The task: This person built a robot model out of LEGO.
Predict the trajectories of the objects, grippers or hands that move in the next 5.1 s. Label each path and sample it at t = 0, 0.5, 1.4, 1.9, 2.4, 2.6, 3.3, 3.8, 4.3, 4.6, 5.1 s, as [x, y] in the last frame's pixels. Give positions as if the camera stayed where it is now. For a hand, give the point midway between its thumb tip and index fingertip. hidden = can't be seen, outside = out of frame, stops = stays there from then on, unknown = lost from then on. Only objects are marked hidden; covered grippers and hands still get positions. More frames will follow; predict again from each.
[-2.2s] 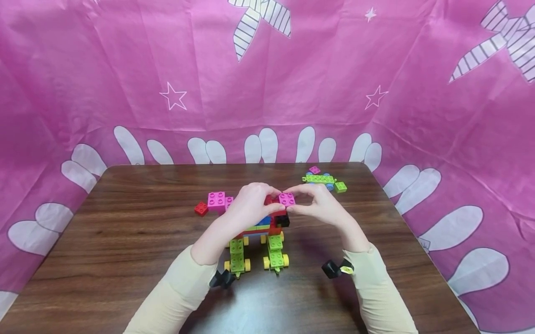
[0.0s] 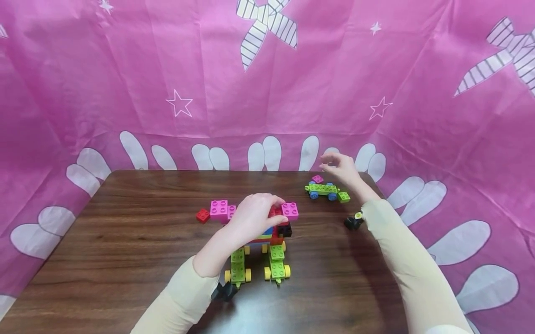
right hand: [327, 163] [326, 166] [324, 174] stops

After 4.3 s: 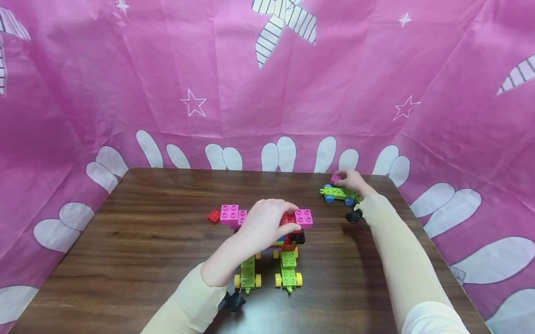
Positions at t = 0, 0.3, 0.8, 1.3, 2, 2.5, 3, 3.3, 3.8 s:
pink square brick: [336, 178] [336, 177] [337, 176] [334, 172] [320, 189] [318, 201] [317, 208] stops
right hand: [342, 179] [343, 178] [342, 177] [339, 173] [325, 187] [321, 202] [320, 210] stops

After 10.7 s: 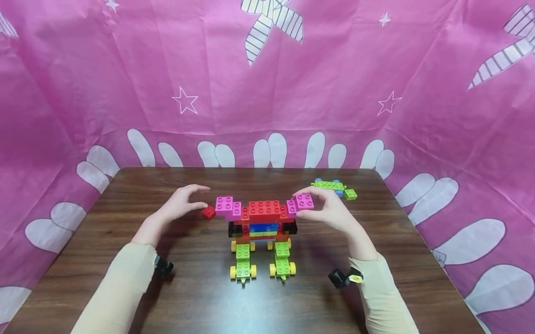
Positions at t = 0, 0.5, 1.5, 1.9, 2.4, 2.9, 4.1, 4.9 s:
red square brick: [209, 212] [209, 212] [209, 213] [205, 196] [211, 174] [242, 185] [263, 201] [262, 202]
left hand: [211, 198] [214, 210] [213, 213] [209, 197] [216, 175] [250, 187] [270, 205] [270, 207]
right hand: [301, 207] [301, 207] [301, 207] [301, 207] [301, 206] [301, 206] [301, 207] [286, 197]

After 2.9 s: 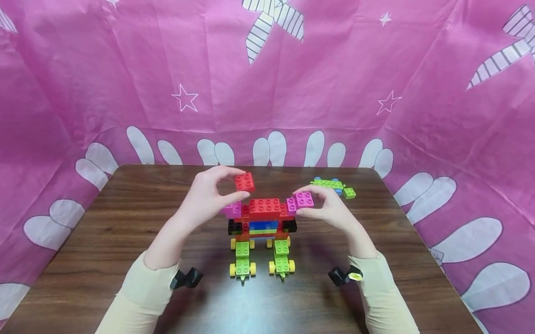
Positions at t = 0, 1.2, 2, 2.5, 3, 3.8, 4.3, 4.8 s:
red square brick: [244, 182] [264, 199] stops
left hand: [250, 185] [270, 203] stops
right hand: [301, 204] [301, 205] [287, 195] [273, 200] [271, 202] stops

